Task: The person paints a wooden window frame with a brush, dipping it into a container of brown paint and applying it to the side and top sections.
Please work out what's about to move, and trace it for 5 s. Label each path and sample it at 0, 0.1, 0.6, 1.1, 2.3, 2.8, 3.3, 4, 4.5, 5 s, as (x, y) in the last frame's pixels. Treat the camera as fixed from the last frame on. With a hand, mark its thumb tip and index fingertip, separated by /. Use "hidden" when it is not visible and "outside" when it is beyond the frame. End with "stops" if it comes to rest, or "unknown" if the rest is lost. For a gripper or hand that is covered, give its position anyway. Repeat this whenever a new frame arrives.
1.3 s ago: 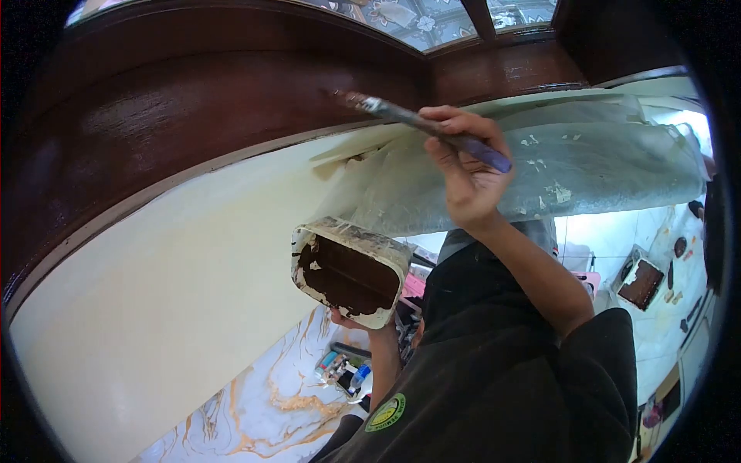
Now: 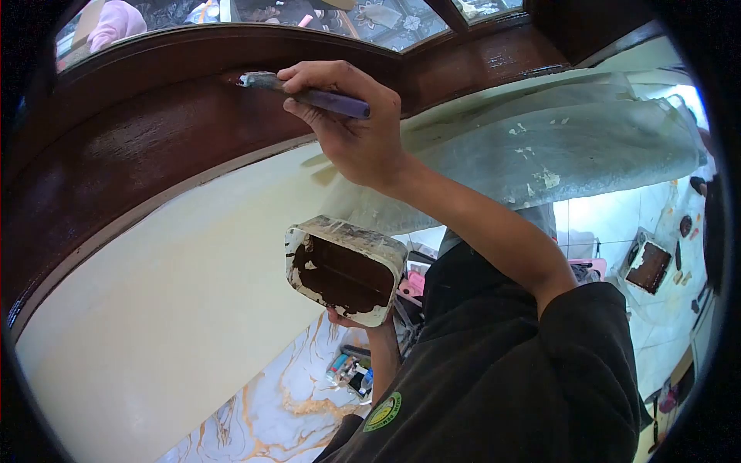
purple-handled paintbrush: (296, 91) (299, 100) (335, 111) (362, 170) (356, 99) (393, 163) (368, 94) (387, 91) (409, 144) (396, 90)
right hand: (295, 107)/(295, 90) (298, 117)/(298, 98) (331, 124)/(336, 109) (372, 186)/(376, 176) (353, 109)/(360, 96) (396, 177)/(400, 167) (368, 104)/(376, 93) (385, 100)/(392, 89) (416, 152)/(419, 144) (394, 96)/(399, 86)

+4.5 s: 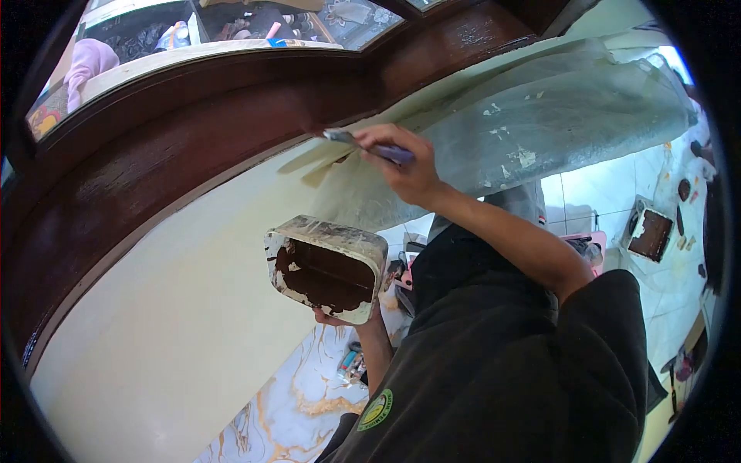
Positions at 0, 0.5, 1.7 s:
purple-handled paintbrush: (361, 142) (343, 91) (373, 143)
right hand: (371, 149)/(370, 141) (343, 98)/(346, 87) (376, 150)/(375, 142)

